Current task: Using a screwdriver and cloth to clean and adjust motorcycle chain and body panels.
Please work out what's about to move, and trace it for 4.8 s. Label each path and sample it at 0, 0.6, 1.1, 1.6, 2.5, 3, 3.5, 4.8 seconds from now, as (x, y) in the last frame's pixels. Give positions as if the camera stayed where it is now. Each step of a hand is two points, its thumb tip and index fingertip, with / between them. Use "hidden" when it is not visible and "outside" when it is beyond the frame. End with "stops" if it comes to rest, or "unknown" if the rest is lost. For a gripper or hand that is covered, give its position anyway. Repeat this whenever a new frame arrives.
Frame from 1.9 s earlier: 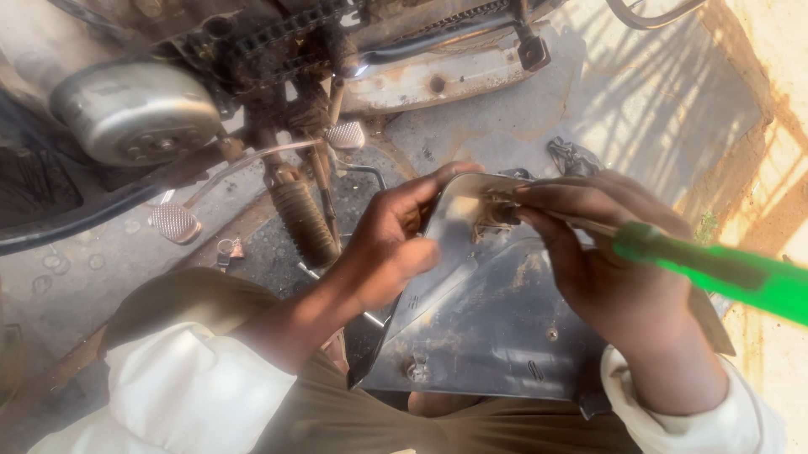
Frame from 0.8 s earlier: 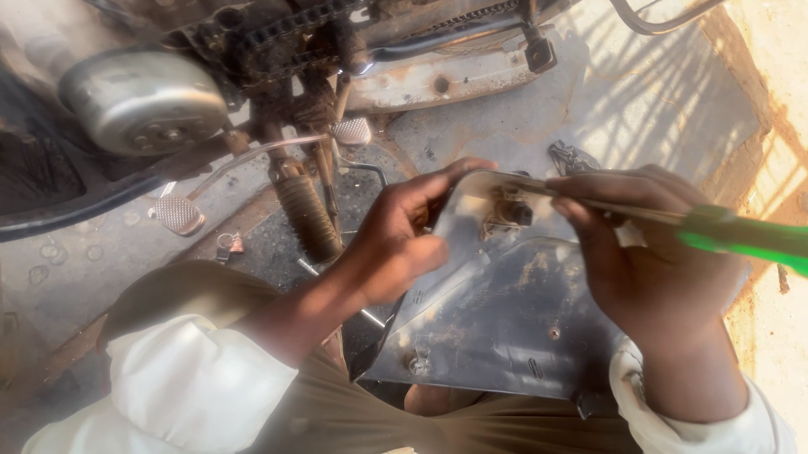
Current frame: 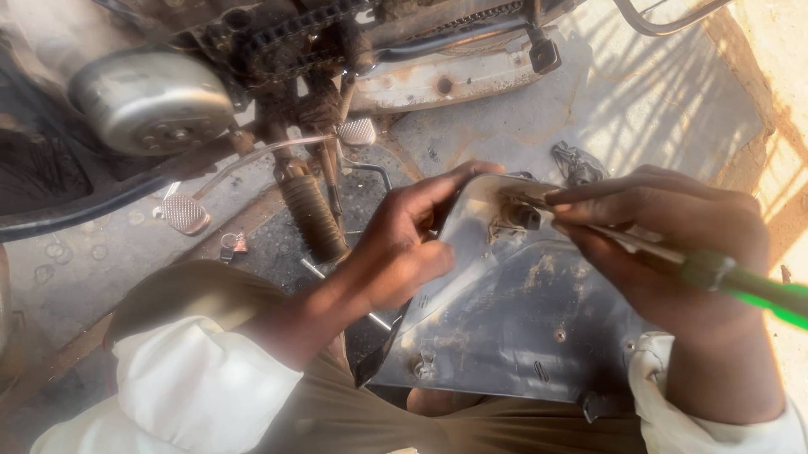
green-handled screwdriver: (704, 270) (707, 271) (708, 281) (678, 297) (765, 282) (765, 285) (715, 303) (664, 281)
dark grey motorcycle side panel: (511, 309) (509, 313) (510, 312) (507, 313) (527, 316) (537, 317) (536, 319) (523, 321)
left hand: (458, 253)/(492, 173) (471, 252)/(498, 179) (459, 258)/(490, 179) (466, 253)/(489, 177) (447, 270)/(502, 180) (455, 266)/(490, 183) (462, 259)/(482, 178) (444, 264)/(481, 183)
right hand: (554, 223)/(568, 215) (550, 230)/(561, 229) (554, 237)/(564, 228) (546, 247)/(569, 249) (588, 226)/(609, 221) (602, 230)/(623, 225) (592, 241)/(606, 233) (581, 236)/(594, 227)

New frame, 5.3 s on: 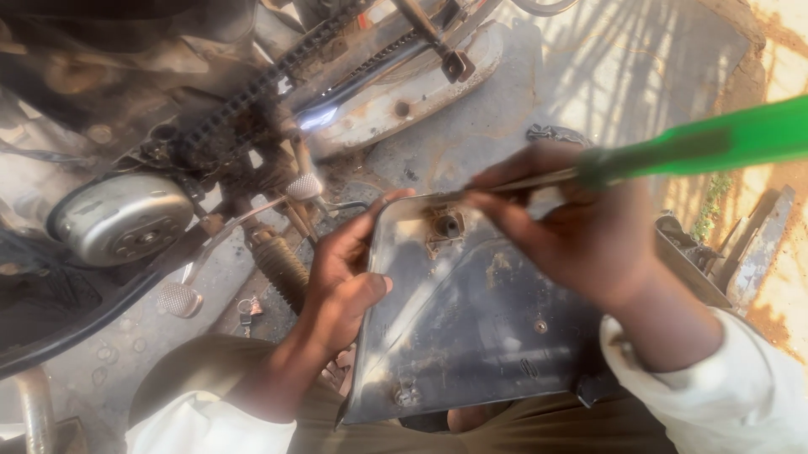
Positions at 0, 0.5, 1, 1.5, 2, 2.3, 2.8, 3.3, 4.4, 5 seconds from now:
green-handled screwdriver: (606, 168) (596, 181) (630, 150) (600, 203) (575, 226) (570, 233) (631, 245) (603, 249) (560, 226) (571, 229)
left hand: (394, 279)/(407, 198) (394, 281)/(411, 201) (385, 279)/(400, 195) (396, 278)/(406, 200) (394, 274)/(400, 197) (395, 277)/(401, 197) (396, 279)/(400, 198) (395, 278)/(400, 201) (373, 282)/(390, 195) (377, 287)/(398, 198)
right hand: (479, 198)/(486, 194) (478, 194)/(486, 185) (492, 189)/(497, 181) (492, 205)/(493, 195) (485, 210)/(490, 207) (484, 211)/(488, 206) (519, 207)/(515, 205) (519, 213)/(520, 204) (495, 224)/(497, 212) (488, 235)/(490, 221)

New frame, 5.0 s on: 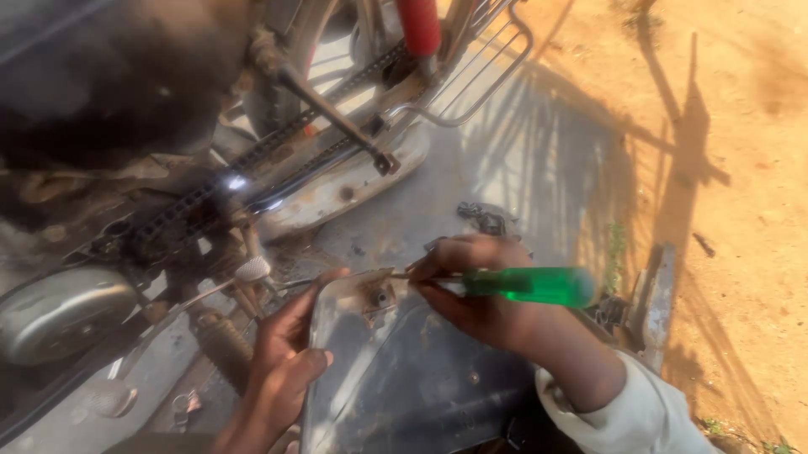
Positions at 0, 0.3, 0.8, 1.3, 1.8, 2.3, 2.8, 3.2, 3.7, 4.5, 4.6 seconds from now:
green-handled screwdriver: (482, 284) (512, 271) (499, 285) (507, 258) (491, 245) (495, 230) (495, 237) (477, 302) (491, 292) stops
dark grey motorcycle side panel: (427, 372) (425, 357) (426, 360) (426, 360) (426, 359) (427, 357) (427, 356) (425, 356) (422, 357) stops
right hand: (418, 296)/(418, 284) (426, 284)/(423, 271) (418, 287)/(421, 278) (423, 265)/(430, 265) (420, 271)/(426, 268) (426, 259)/(435, 261) (424, 257)/(434, 266) (407, 279)/(421, 282) (415, 286)/(414, 274) (404, 285)/(409, 273) (408, 289)/(410, 279)

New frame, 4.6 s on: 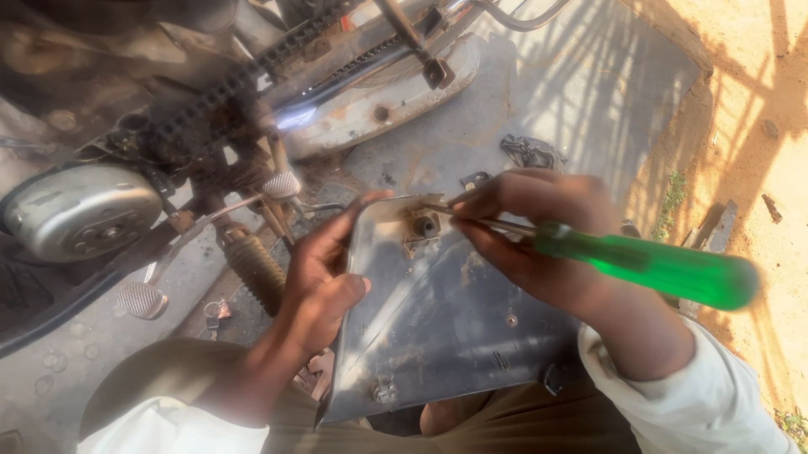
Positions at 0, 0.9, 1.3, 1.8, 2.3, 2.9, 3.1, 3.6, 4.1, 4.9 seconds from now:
green-handled screwdriver: (566, 243) (488, 258) (581, 183) (517, 207) (540, 192) (518, 241) (524, 244) (512, 238) (508, 252) (486, 229)
dark grey motorcycle side panel: (460, 305) (405, 320) (463, 306) (433, 303) (430, 310) stops
left hand: (365, 284)/(380, 195) (330, 298)/(355, 217) (360, 286)/(367, 200) (370, 276)/(374, 195) (366, 282)/(378, 196) (366, 276)/(373, 192) (365, 278)/(374, 194) (375, 265)/(372, 192) (375, 271)/(376, 193) (377, 259)/(372, 193)
right hand: (463, 232)/(467, 221) (421, 261)/(422, 247) (442, 212)/(444, 199) (423, 210)/(430, 199) (434, 203)/(443, 196) (411, 214)/(421, 216) (415, 215)/(423, 213) (408, 225)/(416, 221) (401, 226)/(415, 223) (395, 226)/(400, 219)

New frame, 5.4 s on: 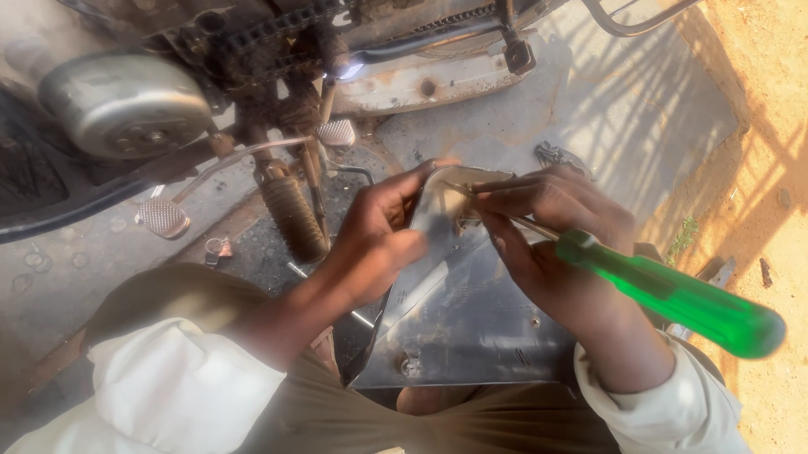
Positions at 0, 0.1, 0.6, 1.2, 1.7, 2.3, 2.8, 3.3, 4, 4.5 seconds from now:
green-handled screwdriver: (583, 251) (642, 276) (653, 264) (678, 240) (692, 243) (647, 264) (653, 266) (650, 245) (637, 202) (666, 195)
dark grey motorcycle side panel: (486, 298) (491, 301) (491, 301) (486, 303) (489, 301) (479, 295) (495, 298) (500, 299) (501, 303) (507, 305)
left hand: (454, 233)/(460, 166) (456, 232)/(460, 162) (454, 235)/(464, 165) (429, 250)/(463, 165) (432, 249)/(466, 169) (431, 256)/(460, 178) (408, 261)/(466, 175) (409, 259)/(465, 171) (411, 253)/(455, 166) (422, 255)/(459, 169)
right hand: (496, 207)/(507, 211) (497, 206)/(510, 205) (514, 209)/(524, 207) (548, 193)/(564, 185) (551, 194)/(559, 193) (553, 214)/(562, 204) (566, 218)/(582, 209) (561, 218)/(577, 209) (570, 208)/(579, 201) (573, 207)/(580, 203)

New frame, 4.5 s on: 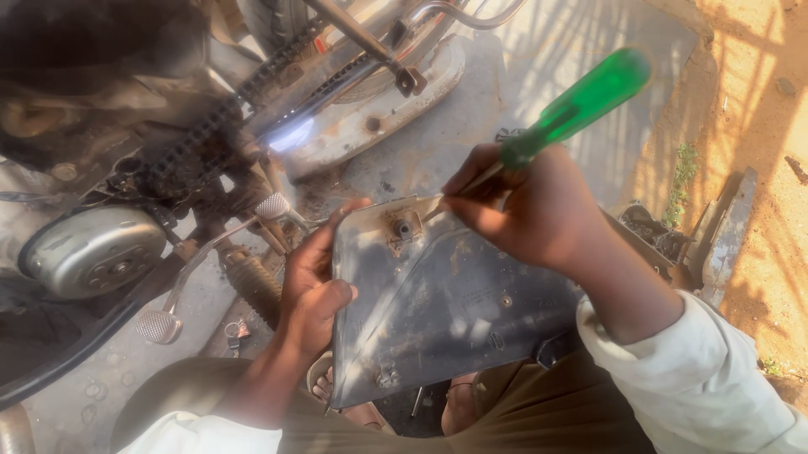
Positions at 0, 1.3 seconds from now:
green-handled screwdriver: (524, 145) (561, 173)

